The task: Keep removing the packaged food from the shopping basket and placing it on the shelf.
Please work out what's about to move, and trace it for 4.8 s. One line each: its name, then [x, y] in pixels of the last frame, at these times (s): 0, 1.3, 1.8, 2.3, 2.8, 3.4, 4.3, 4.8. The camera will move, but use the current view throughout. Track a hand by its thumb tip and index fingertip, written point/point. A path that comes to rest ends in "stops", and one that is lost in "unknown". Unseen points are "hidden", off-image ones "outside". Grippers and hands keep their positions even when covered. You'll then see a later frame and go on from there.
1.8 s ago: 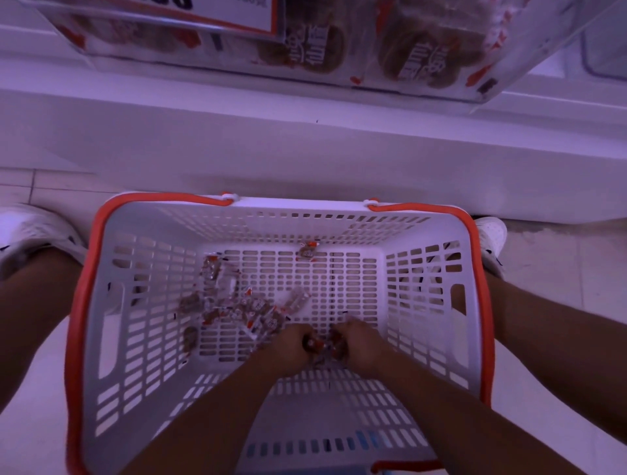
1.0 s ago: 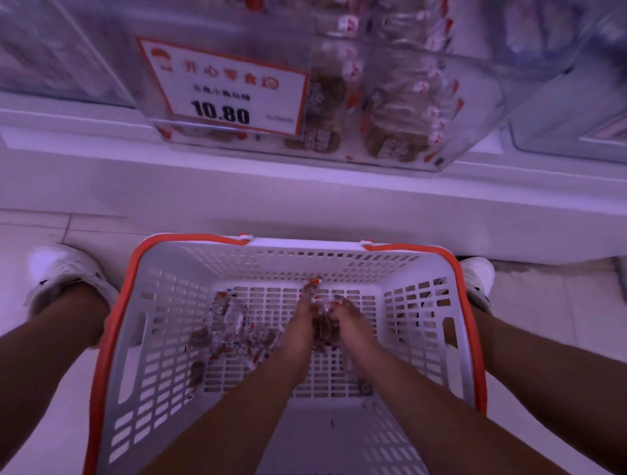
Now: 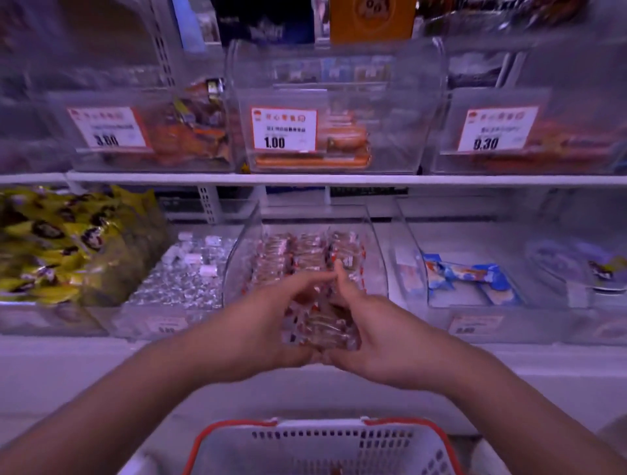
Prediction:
bunch of clear-wrapped snack packets: [323, 321] [348, 268] [352, 273] [353, 277] hidden hidden hidden hidden
left hand: [325, 357]/[342, 275] [356, 284]/[357, 249] [361, 281]/[361, 248] [353, 271]/[361, 252] outside outside outside outside
right hand: [314, 349]/[335, 245] [370, 259]/[370, 233] [372, 258]/[371, 234] [406, 284]/[398, 263] outside outside outside outside

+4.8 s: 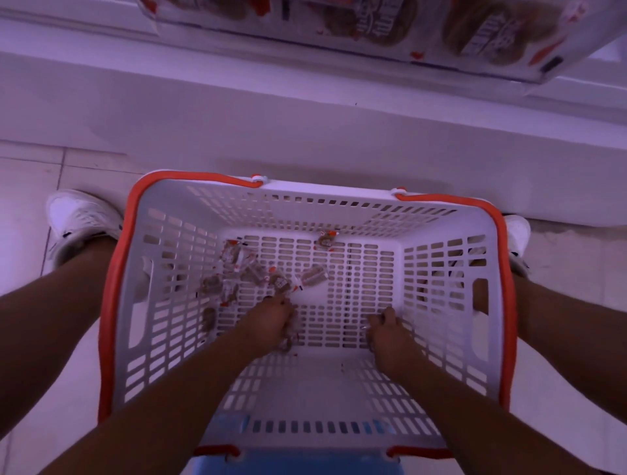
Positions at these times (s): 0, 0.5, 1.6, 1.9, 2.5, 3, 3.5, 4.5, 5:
bunch of clear-wrapped snack packets: [288, 318] [283, 339] [287, 314] [297, 310] [358, 215] [353, 159] [343, 163] [329, 163] [339, 127]
left hand: [283, 323]/[284, 321] [278, 346]/[290, 328] [283, 303]/[290, 314] [293, 322]/[297, 311] [349, 180]/[364, 167] [353, 88]/[360, 93] [368, 76]/[372, 85] [299, 53]/[353, 89] unknown
right hand: [378, 338]/[371, 316] [353, 342]/[352, 333] [332, 344]/[330, 335] [344, 350]/[337, 340] [391, 267]/[396, 185] [356, 209]/[405, 88] [380, 187]/[403, 159] [364, 158]/[350, 109] [383, 158]/[355, 36]

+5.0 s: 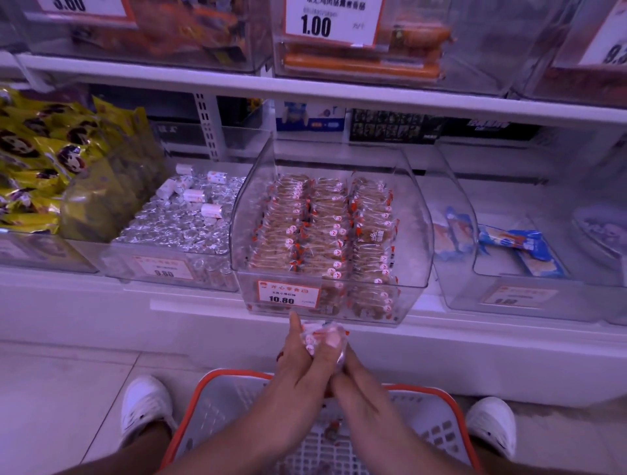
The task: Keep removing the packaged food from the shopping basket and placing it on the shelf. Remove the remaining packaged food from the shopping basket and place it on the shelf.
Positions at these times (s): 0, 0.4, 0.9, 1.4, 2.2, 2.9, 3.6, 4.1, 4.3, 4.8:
bunch of clear-wrapped snack packets: [323, 341] [366, 245] [383, 229] [384, 251] [380, 250] [376, 253] stops
bunch of clear-wrapped snack packets: [268, 459] [268, 459] [268, 459] [268, 459] [268, 459] [268, 459] [277, 467] [278, 459] [281, 454] [294, 433]
left hand: [335, 321]/[296, 298] [388, 264]/[370, 234] [395, 253]/[387, 218] [385, 285]/[400, 214] [377, 256]/[390, 214] outside/[237, 473] [265, 459]/[256, 433] [281, 459]/[274, 451] [283, 464]/[274, 441] [296, 412]/[304, 416]
right hand: [323, 363]/[315, 326] [366, 282]/[375, 229] [535, 200]/[524, 173] [481, 217]/[480, 190] [463, 229]/[465, 197] outside/[371, 470] outside/[323, 474] outside/[287, 470] [284, 473]/[277, 473] [294, 420]/[299, 419]

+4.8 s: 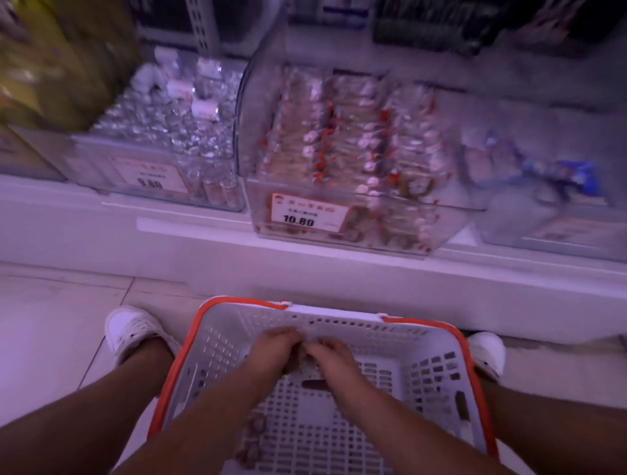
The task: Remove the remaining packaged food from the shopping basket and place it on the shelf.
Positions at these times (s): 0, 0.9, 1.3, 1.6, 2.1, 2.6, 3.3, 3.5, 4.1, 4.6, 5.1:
bunch of clear-wrapped snack packets: [302, 358] [354, 299] [345, 270] [347, 283] [329, 292] [449, 148] [424, 164] [430, 179] [433, 186] [419, 179] [419, 179]
left hand: [302, 339]/[310, 343] [325, 226]/[341, 251] [333, 247]/[318, 235] [334, 230]/[334, 245] [281, 215]/[312, 231] [426, 202]/[458, 92] [426, 199]/[426, 160] [424, 202]/[434, 175] [421, 196]/[435, 196] [306, 329]/[325, 330] [236, 438]/[237, 400]
right hand: [301, 346]/[305, 345] [342, 280]/[351, 290] [382, 268]/[375, 256] [353, 277]/[340, 275] [327, 292]/[300, 255] [446, 183]/[437, 108] [427, 198]/[416, 148] [492, 153]/[489, 115] [497, 239]/[477, 234] [377, 361]/[365, 343] [307, 366]/[317, 356]

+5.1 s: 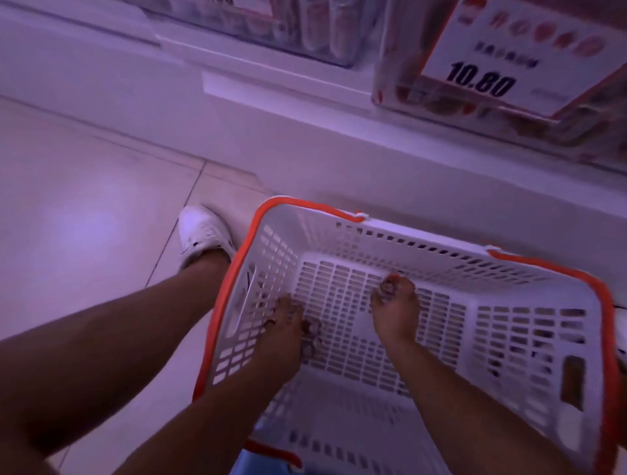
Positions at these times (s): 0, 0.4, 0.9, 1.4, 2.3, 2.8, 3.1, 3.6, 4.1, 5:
bunch of clear-wrapped snack packets: [306, 335] [306, 335] [311, 352] [317, 362] [397, 294] hidden hidden outside outside outside
left hand: [294, 338]/[298, 304] [297, 364]/[299, 340] [298, 351]/[287, 336] [304, 348]/[315, 329] [366, 267]/[377, 253] unknown
right hand: [376, 291]/[387, 283] [361, 305]/[350, 310] [327, 341]/[330, 333] [333, 375]/[329, 365] [401, 289]/[386, 277] unknown

